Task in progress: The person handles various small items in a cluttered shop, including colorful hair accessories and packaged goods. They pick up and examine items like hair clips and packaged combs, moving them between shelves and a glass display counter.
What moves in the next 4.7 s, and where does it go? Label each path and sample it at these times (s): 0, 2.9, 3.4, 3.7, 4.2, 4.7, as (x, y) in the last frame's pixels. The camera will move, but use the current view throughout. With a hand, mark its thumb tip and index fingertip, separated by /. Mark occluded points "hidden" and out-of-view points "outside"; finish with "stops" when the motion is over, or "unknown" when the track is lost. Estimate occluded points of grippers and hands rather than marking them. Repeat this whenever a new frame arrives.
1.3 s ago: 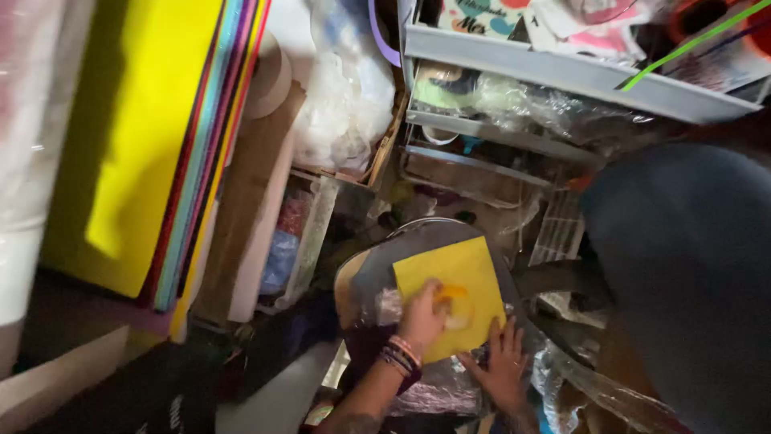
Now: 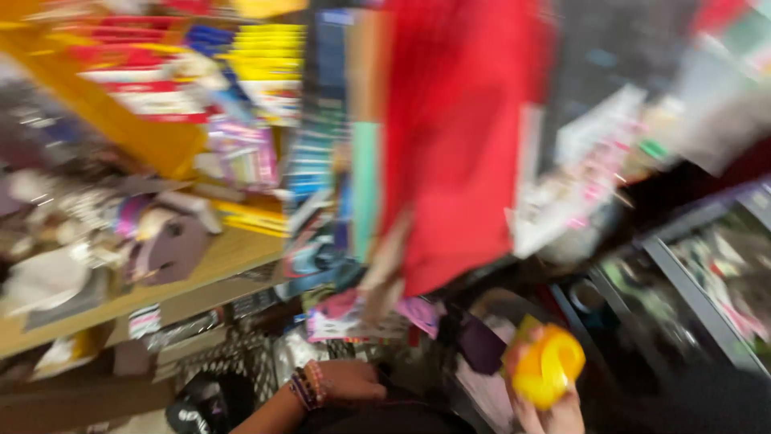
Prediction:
yellow cuff bangle: (545, 365) outside (39, 306) (61, 267) (78, 276) (22, 234)
pink patterned bangle: hidden outside outside outside (2, 256) (6, 265)
left hand: (385, 392)/(355, 395) outside (49, 314)/(23, 308) outside (24, 263)/outside (16, 262)/outside

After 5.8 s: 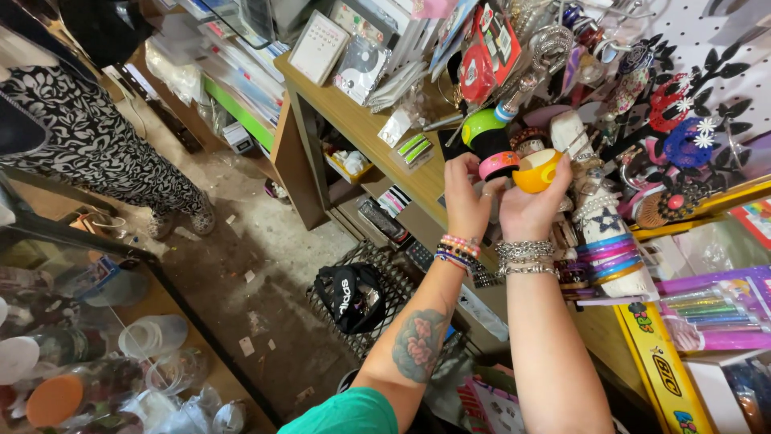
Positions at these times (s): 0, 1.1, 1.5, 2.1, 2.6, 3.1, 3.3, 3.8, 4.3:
yellow cuff bangle: (537, 171) (526, 188) (517, 192) (527, 197) (470, 244) (454, 247) (450, 247) (451, 243) (453, 241)
black velvet bracelet stand: (490, 142) (491, 138) (486, 139) (480, 142) (460, 130) (448, 126) (455, 131) (453, 145) (448, 159)
pink patterned bangle: (499, 164) (500, 159) (492, 161) (483, 166) (449, 155) (432, 145) (440, 152) (436, 175) (425, 189)
left hand: (504, 178)/(478, 162) (503, 169)/(486, 157) (486, 167)/(476, 159) (461, 177)/(471, 128) (427, 161)/(455, 115) (413, 149)/(443, 107) (424, 157)/(451, 118) (421, 175)/(448, 136) (403, 189)/(436, 147)
right hand: (569, 156)/(544, 155) (519, 170)/(524, 154) (509, 174)/(514, 157) (514, 178)/(519, 168) (452, 255)/(465, 220) (436, 257)/(451, 224) (433, 256)/(448, 225) (435, 251)/(449, 222) (438, 247)/(453, 217)

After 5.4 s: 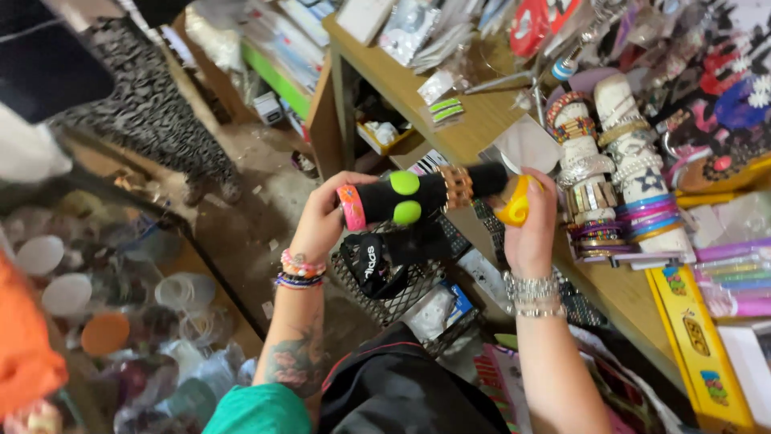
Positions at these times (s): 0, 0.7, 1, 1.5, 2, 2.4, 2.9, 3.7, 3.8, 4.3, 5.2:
yellow cuff bangle: (517, 201) (536, 313) (529, 337) (522, 401) (535, 393) (503, 374) (447, 345) (471, 370) (468, 373) (448, 348) (459, 398)
black velvet bracelet stand: (424, 194) (443, 315) (430, 361) (424, 407) (454, 403) (433, 392) (387, 372) (406, 389) (401, 393) (388, 372) (398, 423)
pink patterned bangle: (352, 206) (347, 332) (329, 377) (320, 433) (375, 426) outside (297, 416) outside outside (300, 404) outside
left hand: (354, 204)/(377, 175) (360, 308)/(371, 288) (349, 356)/(362, 340) (333, 411)/(350, 396) (359, 419)/(381, 391) outside/(341, 402) (293, 415)/(299, 382) outside/(315, 409) (322, 425)/(314, 407) (305, 400)/(318, 415) outside
right hand: (533, 182)/(528, 174) (556, 334)/(532, 269) (549, 351)/(508, 293) outside/(495, 351) (404, 423)/(382, 368) (393, 398)/(362, 373) (344, 381)/(317, 365) (368, 407)/(330, 374) (363, 410)/(328, 380) (366, 403)/(323, 381) outside/(328, 395)

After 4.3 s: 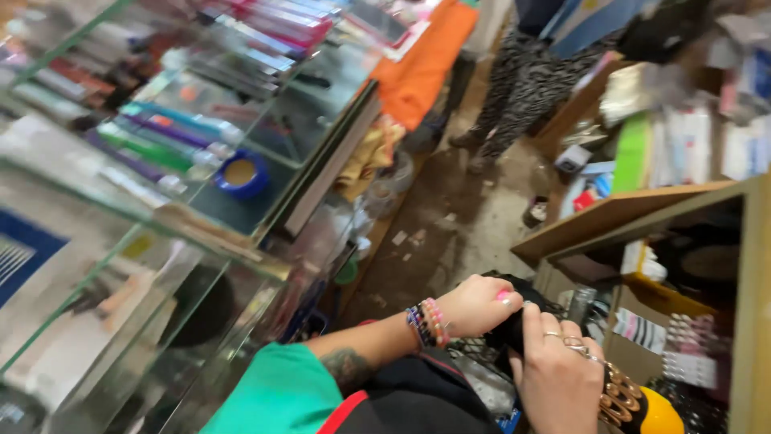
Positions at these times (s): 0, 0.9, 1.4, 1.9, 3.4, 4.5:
yellow cuff bangle: (660, 414) outside outside outside outside outside
black velvet bracelet stand: (578, 362) (602, 385) (604, 391) (586, 388) (634, 379) (605, 390)
pink patterned bangle: (504, 295) (523, 324) (517, 332) (509, 332) (540, 324) (535, 322)
left hand: (513, 299)/(497, 315) (551, 350)/(547, 309) (546, 360)/(544, 315) (536, 359)/(538, 315) (551, 314)/(560, 309) (542, 297)/(550, 295)
right hand: (513, 353)/(533, 307) (524, 357)/(560, 314) (522, 368)/(550, 315) (511, 367)/(542, 315) (548, 360)/(565, 308) (536, 363)/(576, 313)

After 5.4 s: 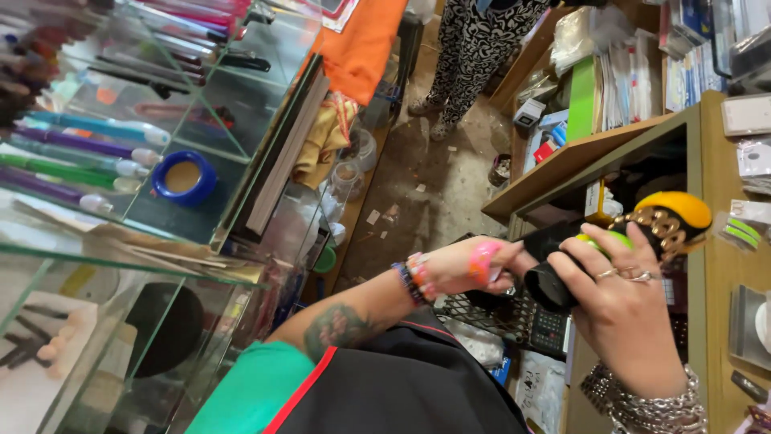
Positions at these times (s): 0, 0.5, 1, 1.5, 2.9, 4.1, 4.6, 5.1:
yellow cuff bangle: (675, 211) (708, 155) (657, 145) (637, 152) (611, 137) (592, 134) (601, 151) (647, 171)
black velvet bracelet stand: (606, 251) (658, 225) (632, 214) (623, 217) (615, 203) (611, 211) (616, 219) (647, 241)
pink patterned bangle: (484, 263) (566, 239) (559, 241) (557, 250) (556, 245) (573, 270) (575, 273) (585, 295)
left hand: (521, 246)/(539, 274) (625, 231)/(622, 250) (617, 229)/(598, 246) (608, 233)/(616, 247) (605, 225)/(585, 232) (620, 247)/(619, 229) (622, 248)/(621, 235) (638, 277)/(640, 266)
right hand: (571, 288)/(555, 256) (613, 273)/(604, 255) (642, 323)/(649, 319) (641, 296)/(613, 307) (608, 298)/(602, 318) (603, 294)/(667, 297) (610, 297)/(675, 297) (669, 312)/(690, 293)

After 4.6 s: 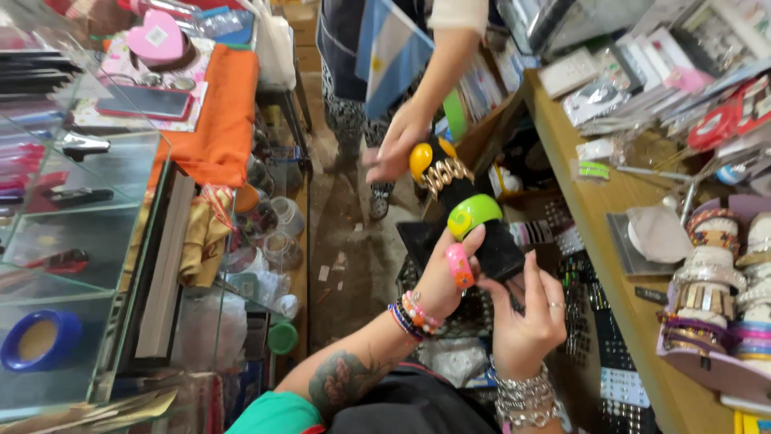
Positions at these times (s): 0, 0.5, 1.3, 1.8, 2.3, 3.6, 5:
yellow cuff bangle: (429, 159) (464, 163) (455, 164) (467, 126) (474, 139) (471, 159) (669, 158)
black velvet bracelet stand: (466, 209) (491, 218) (483, 213) (485, 179) (479, 194) (507, 222) (624, 195)
pink patterned bangle: (460, 266) (476, 282) (472, 276) (447, 232) (431, 245) (478, 282) (530, 229)
left hand: (482, 230)/(483, 218) (505, 250)/(507, 238) (501, 243)/(505, 230) (481, 193)/(468, 220) (471, 207)/(470, 235) (513, 260)/(520, 239) (562, 213)/(561, 210)
right hand: (488, 277)/(529, 257) (518, 275)/(531, 251) (514, 267)/(517, 247) (477, 257)/(517, 213) (484, 265)/(483, 234) (530, 273)/(534, 266) (584, 195)/(628, 207)

